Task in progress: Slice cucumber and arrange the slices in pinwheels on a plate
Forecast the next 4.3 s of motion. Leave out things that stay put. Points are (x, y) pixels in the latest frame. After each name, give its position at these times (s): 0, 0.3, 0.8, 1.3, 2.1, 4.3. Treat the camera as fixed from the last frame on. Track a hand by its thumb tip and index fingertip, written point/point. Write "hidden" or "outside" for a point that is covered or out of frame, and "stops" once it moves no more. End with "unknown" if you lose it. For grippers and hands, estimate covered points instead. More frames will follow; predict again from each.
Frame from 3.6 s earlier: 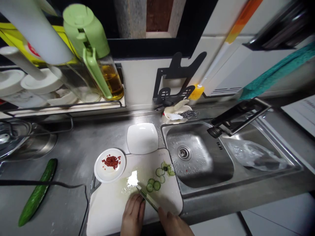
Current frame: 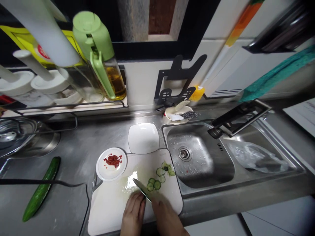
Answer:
kitchen knife: (143, 189) (143, 189) (144, 193) (151, 198) (163, 198) (156, 209)
partly cut cucumber: hidden hidden (102, 203) (95, 203) (92, 217) (92, 217)
left hand: (142, 201)/(145, 194) (141, 204)/(145, 193) (106, 202)/(104, 193) (99, 201)/(93, 190) (153, 192)/(151, 191) (132, 187)/(134, 188)
right hand: (159, 206)/(151, 200) (161, 208)/(150, 195) (167, 210)/(154, 199) (173, 212)/(161, 201) (176, 210)/(165, 204) (176, 229)/(164, 219)

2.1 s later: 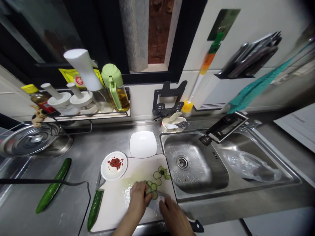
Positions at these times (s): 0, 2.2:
kitchen knife: (158, 199) (152, 208)
left hand: (149, 192)/(148, 191) (131, 186)/(132, 188)
right hand: (170, 211)/(160, 205) (169, 226)/(159, 219)

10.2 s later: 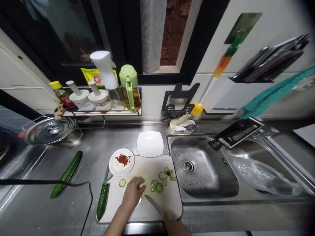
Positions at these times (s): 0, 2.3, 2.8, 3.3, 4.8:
kitchen knife: (156, 206) (151, 197) (152, 199) (154, 202) (158, 208)
cucumber slice: (142, 187) (140, 186) (140, 187) (125, 183) (123, 184)
left hand: (142, 186)/(144, 184) (135, 185)/(138, 188) (135, 185)/(138, 188) (121, 183)/(123, 183) (156, 190)/(159, 187)
right hand: (174, 226)/(163, 216) (151, 215)/(150, 202) unknown

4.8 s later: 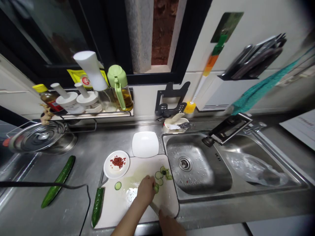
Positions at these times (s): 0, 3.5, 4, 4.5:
kitchen knife: (155, 208) (151, 202) (153, 205) (155, 208)
left hand: (152, 189)/(155, 186) (116, 184)/(118, 186) (121, 183)/(121, 183) (151, 189)/(152, 188)

